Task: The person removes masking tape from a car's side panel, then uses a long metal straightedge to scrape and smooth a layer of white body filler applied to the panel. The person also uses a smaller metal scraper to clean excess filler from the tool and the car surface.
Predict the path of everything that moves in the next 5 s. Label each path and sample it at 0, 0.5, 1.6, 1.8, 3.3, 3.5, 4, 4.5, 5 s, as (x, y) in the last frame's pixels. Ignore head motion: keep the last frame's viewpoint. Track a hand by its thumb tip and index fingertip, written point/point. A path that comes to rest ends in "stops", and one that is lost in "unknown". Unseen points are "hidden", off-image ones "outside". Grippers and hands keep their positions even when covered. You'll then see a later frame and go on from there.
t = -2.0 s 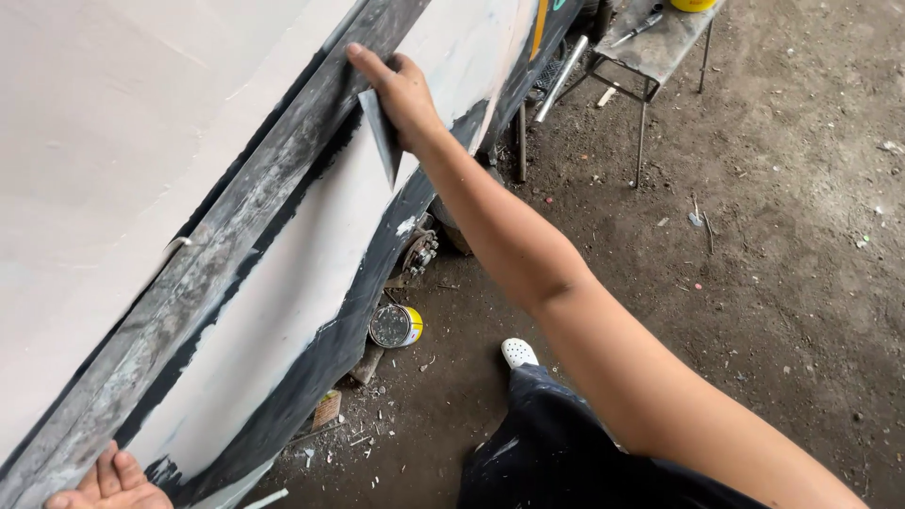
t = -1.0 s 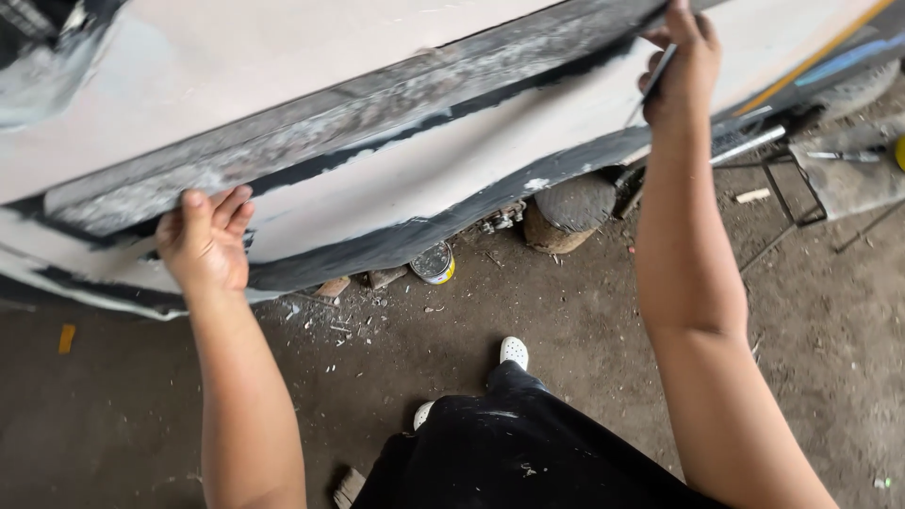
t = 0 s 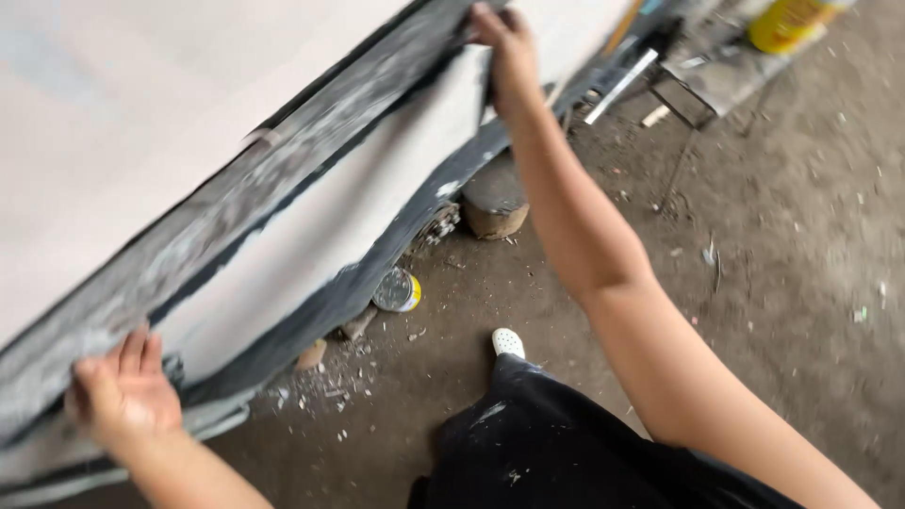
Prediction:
long metal straightedge: (290, 156) (266, 165) (257, 148) (260, 154) (292, 123) (288, 128) (252, 168) (230, 165) (227, 168)
small flat metal scraper: (488, 85) (454, 97) (441, 94) (447, 95) (511, 40) (504, 44) (449, 103) (409, 107) (434, 94)
left hand: (90, 368)/(94, 361) (52, 388)/(88, 364) (46, 377)/(76, 357) (49, 380)/(87, 367) (99, 328)/(128, 319) (103, 330)/(126, 321) (45, 399)/(71, 370) outside/(8, 346) (22, 389)/(58, 378)
right hand: (479, 8)/(474, 9) (450, 6)/outside (437, 4)/outside (440, 5)/outside outside outside/(482, 5) (436, 18)/(432, 15) (417, 10)/(419, 0) (423, 7)/(421, 15)

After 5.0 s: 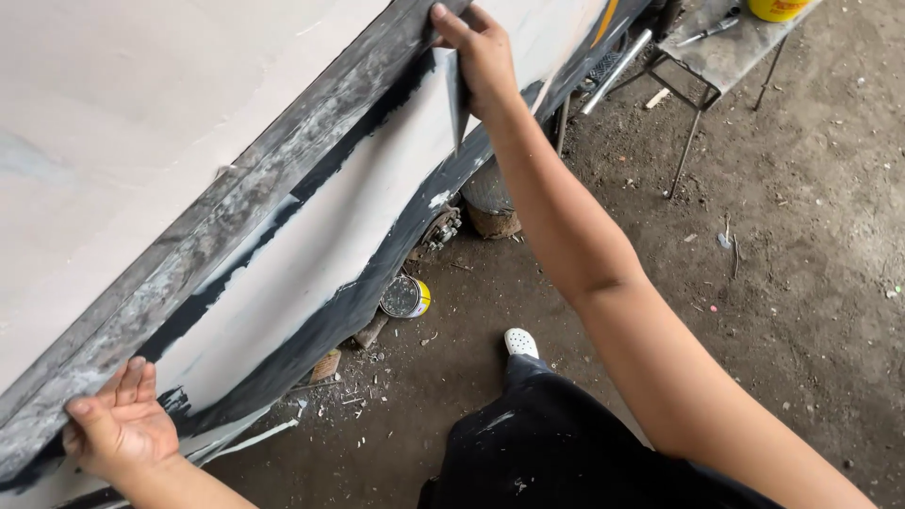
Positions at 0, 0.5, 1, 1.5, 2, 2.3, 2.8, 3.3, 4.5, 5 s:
long metal straightedge: (254, 184) (268, 181) (272, 147) (296, 127) (293, 117) (287, 112) (249, 170) (251, 168) (261, 170) (250, 182)
small flat metal scraper: (452, 96) (470, 89) (469, 55) (523, 24) (528, 13) (525, 16) (465, 80) (445, 93) hidden hidden
left hand: (77, 406)/(108, 393) (95, 375)/(105, 370) (105, 354)/(129, 348) (117, 334)/(137, 324) (110, 339)/(133, 323) (104, 336)/(125, 320) (84, 376)/(90, 374) (75, 386)/(73, 396) (137, 342)/(112, 365) (138, 339)/(110, 364)
right hand: (438, 9)/(436, 17) (456, 25)/(454, 15) outside outside outside outside (469, 4)/(465, 18) (433, 14)/outside unknown

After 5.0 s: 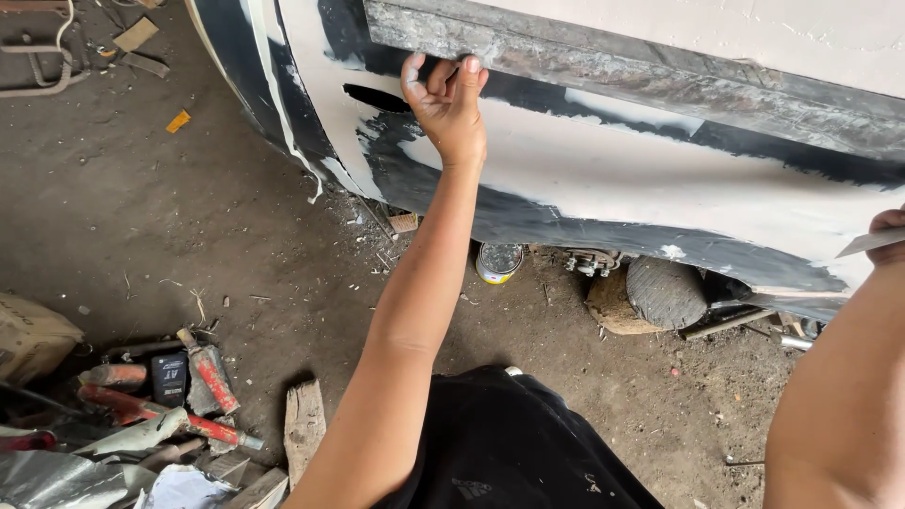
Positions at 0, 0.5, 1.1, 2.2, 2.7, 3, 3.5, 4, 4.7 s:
long metal straightedge: (693, 88) (699, 83) (694, 83) (694, 94) (683, 96) (712, 71) (729, 51) (712, 68) (716, 81)
small flat metal scraper: hidden (869, 232) (869, 222) (854, 230) (847, 225) (886, 192) (903, 194) (892, 206) (636, 391)
left hand: (469, 66)/(427, 52) (468, 57)/(420, 43) (556, 70)/(421, 40) (523, 95)/(435, 64) (510, 110)/(434, 83) (582, 73)/(455, 52) (618, 58)/(488, 30) (641, 77)/(519, 37) (629, 80)/(487, 51)

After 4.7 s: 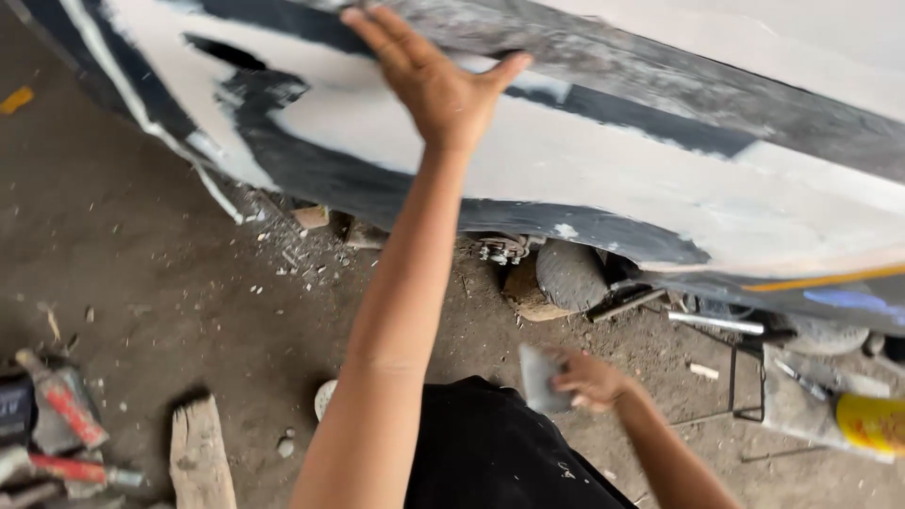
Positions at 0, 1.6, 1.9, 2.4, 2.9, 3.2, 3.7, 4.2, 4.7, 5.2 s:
long metal straightedge: (601, 59) (599, 18) (607, 40) (658, 88) (618, 76) (593, 33) (566, 4) (611, 29) (619, 66) (613, 77)
small flat metal scraper: (543, 379) hidden hidden (505, 30) (673, 51) outside outside outside (519, 35) (669, 92)
left hand: (521, 54)/(365, 5) (513, 24)/outside (513, 28)/outside (541, 73)/(388, 20) (529, 70)/(378, 20) (541, 47)/(377, 0) (514, 15)/outside (530, 44)/outside (537, 69)/(377, 18) (519, 75)/(367, 27)

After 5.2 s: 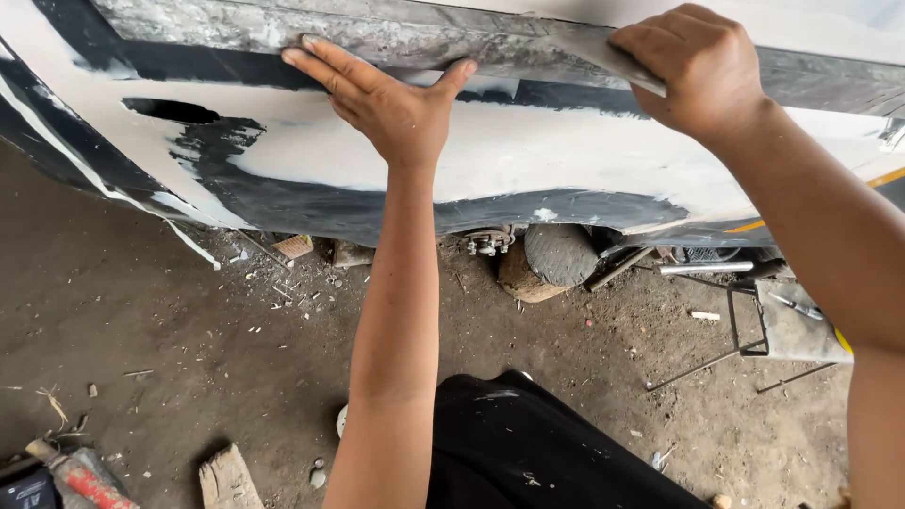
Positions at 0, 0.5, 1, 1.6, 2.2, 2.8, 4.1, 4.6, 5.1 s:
long metal straightedge: (552, 51) (560, 59) (501, 13) (579, 77) (545, 88) (579, 159) (512, 38) (474, 29) (451, 38)
small flat metal scraper: (605, 57) (477, 34) (545, 57) (609, 79) (741, 127) (792, 187) hidden hidden hidden
left hand: (464, 64)/(308, 47) (471, 66)/(312, 44) (463, 33)/outside (518, 94)/(370, 70) (456, 88)/(331, 67) (321, 115)/(307, 120) outside (337, 9)/outside (343, 21)/(261, 5)
right hand: (639, 61)/(624, 48) (512, 46)/(492, 31) outside (655, 102)/(636, 89) (778, 132)/(758, 119) (788, 192)/(752, 168) unknown

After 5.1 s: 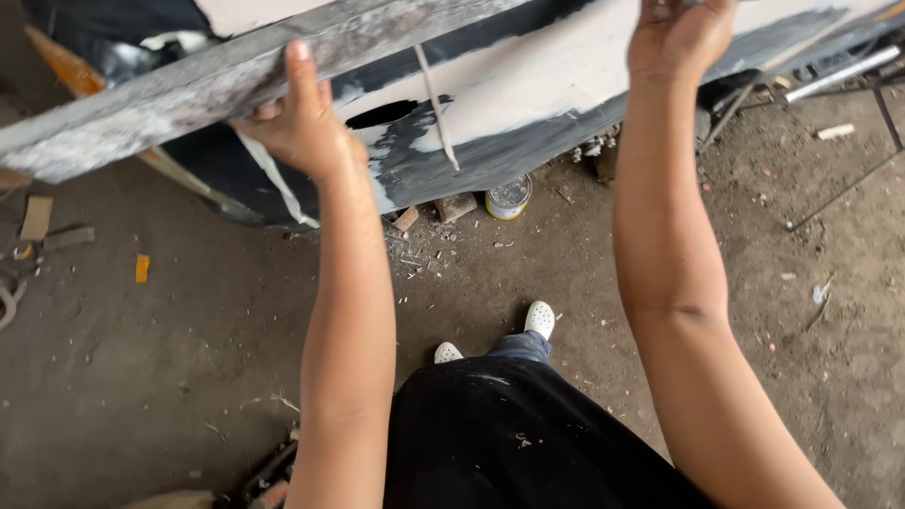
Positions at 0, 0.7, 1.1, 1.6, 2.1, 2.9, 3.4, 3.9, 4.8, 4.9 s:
long metal straightedge: (389, 23) (398, 31) (392, 25) (377, 33) (360, 44) (413, 20) (438, 18) (401, 37) (394, 37) (402, 29)
small flat metal scraper: hidden outside outside outside outside outside (673, 5) (666, 11) (250, 109) (191, 141)
left hand: (296, 59)/(234, 81) (307, 64)/(228, 110) (296, 62)/(217, 111) (303, 59)/(199, 97) (320, 64)/(205, 114) (335, 55)/(209, 109) (343, 87)/(216, 109) (357, 69)/(226, 108) (380, 58)/(273, 92) (379, 57)/(283, 79)

